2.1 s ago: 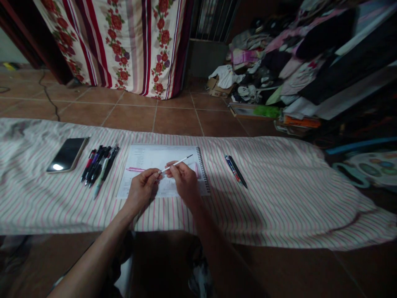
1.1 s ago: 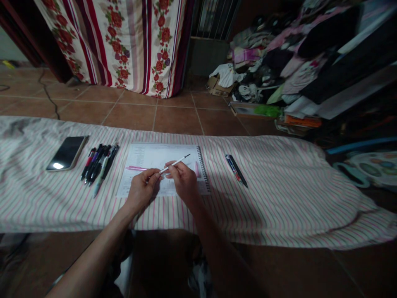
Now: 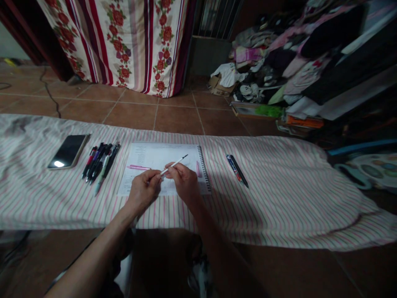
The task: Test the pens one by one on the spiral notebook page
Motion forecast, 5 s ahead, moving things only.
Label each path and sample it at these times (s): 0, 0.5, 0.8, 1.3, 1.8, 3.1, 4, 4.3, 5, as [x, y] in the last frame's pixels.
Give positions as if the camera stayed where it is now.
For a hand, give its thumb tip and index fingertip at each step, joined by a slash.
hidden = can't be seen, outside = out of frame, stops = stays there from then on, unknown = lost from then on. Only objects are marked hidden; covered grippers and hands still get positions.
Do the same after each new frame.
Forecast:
white ink refill with dark tip: [174, 164] [175, 163] [175, 163] [176, 165] [177, 165] [183, 162] [183, 162] [182, 162] [178, 165]
pink pen barrel: [138, 167] [138, 167] [138, 167] [138, 167] [138, 167] [143, 170] [156, 173] [157, 173] [158, 180]
left hand: [160, 175]/[163, 176] [160, 175]/[163, 177] [161, 175]/[164, 175] [162, 176]/[165, 175] [161, 175]/[161, 172] [144, 171]/[147, 169] [155, 173]/[157, 172] [156, 173]/[159, 173] [160, 178]/[164, 179]
right hand: [170, 167]/[165, 168] [169, 167]/[165, 168] [168, 169]/[165, 167] [165, 174]/[163, 172] [163, 175]/[162, 173] [167, 168]/[167, 168] [167, 168]/[166, 168] [167, 169]/[166, 168] [166, 174]/[163, 173]

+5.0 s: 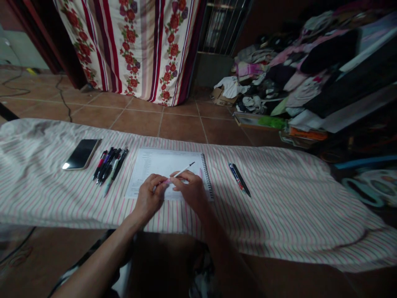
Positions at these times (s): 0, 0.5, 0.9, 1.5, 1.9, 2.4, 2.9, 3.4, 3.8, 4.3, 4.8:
white ink refill with dark tip: [183, 171] [165, 169] [158, 166] [161, 170] [168, 173] [168, 174] [173, 174] [176, 175] stops
pink pen barrel: [165, 183] [154, 186] [154, 186] [159, 187] [158, 183] [159, 184] [162, 184] [166, 184] stops
left hand: [166, 182]/[169, 183] [157, 185]/[159, 183] [151, 170]/[155, 166] [163, 172]/[166, 177] [167, 177]/[171, 180] [161, 187]/[163, 186] [163, 187]/[165, 185] [167, 187]/[167, 186] stops
right hand: [172, 178]/[169, 177] [158, 179]/[153, 183] [157, 179]/[153, 188] [164, 180]/[158, 183] [166, 175]/[163, 172] [165, 174]/[163, 180] [169, 173]/[169, 182] [172, 174]/[172, 182] [173, 175]/[169, 178] [175, 173]/[172, 171] [176, 173]/[172, 175]

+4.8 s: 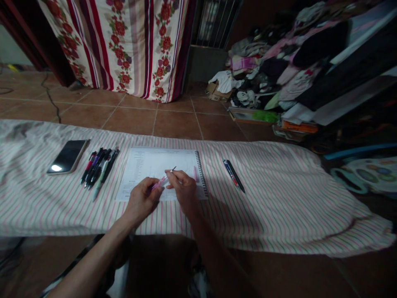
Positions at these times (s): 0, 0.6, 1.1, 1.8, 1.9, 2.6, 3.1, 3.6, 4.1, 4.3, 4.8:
white ink refill with dark tip: [169, 173] [164, 169] [163, 169] [164, 169] [166, 170] [164, 177] [162, 178] [158, 173] stops
pink pen barrel: [159, 184] [155, 181] [154, 181] [155, 180] [156, 181] [154, 185] [154, 185] [149, 182] stops
left hand: [161, 187]/[161, 184] [161, 184]/[161, 181] [161, 183]/[159, 185] [161, 183]/[160, 184] [162, 184]/[161, 185] [163, 183]/[165, 181] [163, 184]/[164, 180] [159, 179]/[160, 182] stops
right hand: [168, 174]/[164, 175] [183, 168]/[179, 167] [193, 174]/[196, 170] [182, 169]/[179, 167] [176, 170]/[173, 168] [166, 175]/[163, 177] [164, 176]/[161, 176] [184, 172]/[181, 169] [177, 181]/[174, 181] [177, 182]/[174, 181] [176, 177]/[174, 180]

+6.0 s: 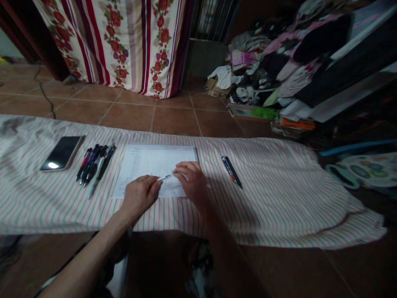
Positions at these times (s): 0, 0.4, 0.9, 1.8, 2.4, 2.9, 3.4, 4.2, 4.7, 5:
white ink refill with dark tip: [163, 179] [163, 179] [163, 179] [163, 182] [162, 174] [163, 174] [163, 175] [159, 169] stops
right hand: [175, 172]/[173, 174] [174, 173]/[171, 175] [172, 174]/[170, 177] [169, 178]/[165, 174] [177, 167]/[174, 162] [170, 171]/[166, 167] [171, 168]/[167, 164] [192, 161]/[196, 159] [192, 171]/[192, 166] [191, 162]/[187, 161]

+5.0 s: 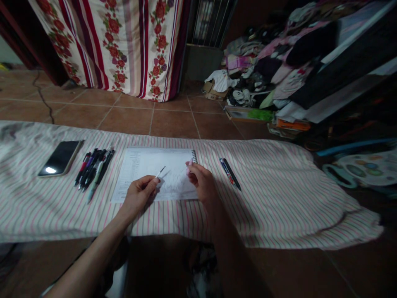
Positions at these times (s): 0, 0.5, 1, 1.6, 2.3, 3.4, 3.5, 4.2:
white ink refill with dark tip: [159, 173] [166, 178] [166, 178] [166, 178] [166, 180] hidden hidden hidden
pink pen grip and tip section: [189, 166] [183, 165] [181, 167] [176, 169] [176, 171] [171, 175] stops
right hand: [189, 165]/[185, 164] [183, 165]/[181, 165] [180, 167]/[179, 166] [175, 171]/[175, 169] [173, 173]/[173, 173] [168, 179]/[169, 175] stops

